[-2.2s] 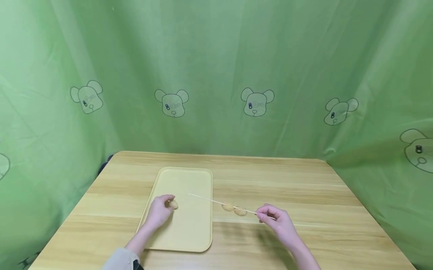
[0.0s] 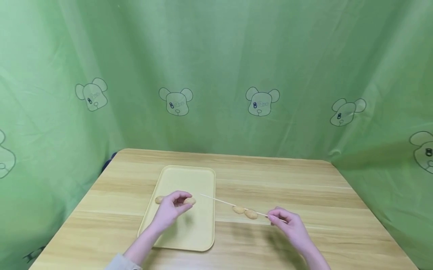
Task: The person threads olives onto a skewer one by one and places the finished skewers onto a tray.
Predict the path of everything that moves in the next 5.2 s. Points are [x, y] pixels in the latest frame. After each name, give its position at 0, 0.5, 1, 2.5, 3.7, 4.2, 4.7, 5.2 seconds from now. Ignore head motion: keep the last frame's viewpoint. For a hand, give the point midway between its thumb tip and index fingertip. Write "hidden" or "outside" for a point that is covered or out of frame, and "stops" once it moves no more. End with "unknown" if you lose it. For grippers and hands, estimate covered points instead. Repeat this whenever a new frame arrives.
wooden skewer with olives: [244, 209] [244, 212] [244, 213] [242, 217] [240, 217] [242, 217] [240, 217] [238, 217]
tan olive: [189, 201] [194, 202] [195, 202] [193, 202] [195, 203] [197, 205] [199, 207] [201, 208]
left hand: [203, 200] [206, 199] [207, 201] [204, 198] [207, 202] [209, 206] [211, 208] [214, 208]

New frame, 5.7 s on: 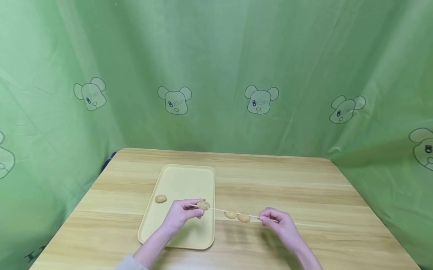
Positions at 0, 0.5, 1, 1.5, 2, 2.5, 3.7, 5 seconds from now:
tan olive: [203, 205] [206, 207] [209, 205] [213, 207] [213, 209] [213, 206] [226, 203] [226, 205]
left hand: [215, 205] [218, 207] [220, 206] [224, 207] [225, 208] [221, 206] [172, 191] [176, 194]

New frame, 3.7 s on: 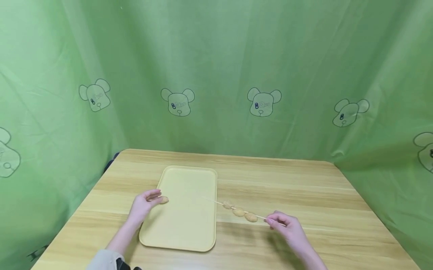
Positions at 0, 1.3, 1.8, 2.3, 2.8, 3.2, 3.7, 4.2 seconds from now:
tan olive: [163, 200] [165, 199] [172, 196] [181, 195] [187, 200] [191, 202] stops
left hand: [173, 193] [177, 196] [184, 193] [194, 193] [199, 197] [202, 201] stops

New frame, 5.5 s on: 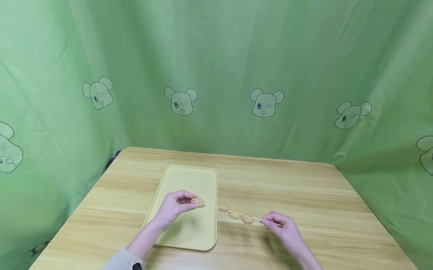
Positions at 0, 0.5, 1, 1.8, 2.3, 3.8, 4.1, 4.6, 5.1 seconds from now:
wooden skewer with olives: [241, 215] [239, 215] [239, 214] [236, 215] [229, 214] [199, 196] [196, 196] [191, 203] [188, 205]
tan olive: [223, 208] [222, 208] [221, 208] [219, 208] [212, 206] [193, 179] [194, 180] [192, 185] [191, 189]
tan olive: [198, 202] [200, 204] [202, 205] [204, 206] [199, 203] [187, 171] [190, 172] [191, 177] [191, 180]
left hand: [207, 201] [209, 203] [211, 203] [213, 204] [208, 201] [169, 199] [162, 212] [163, 219] [164, 220]
right hand: [272, 220] [270, 220] [270, 219] [267, 220] [261, 219] [217, 212] [210, 211] [200, 214] [195, 216]

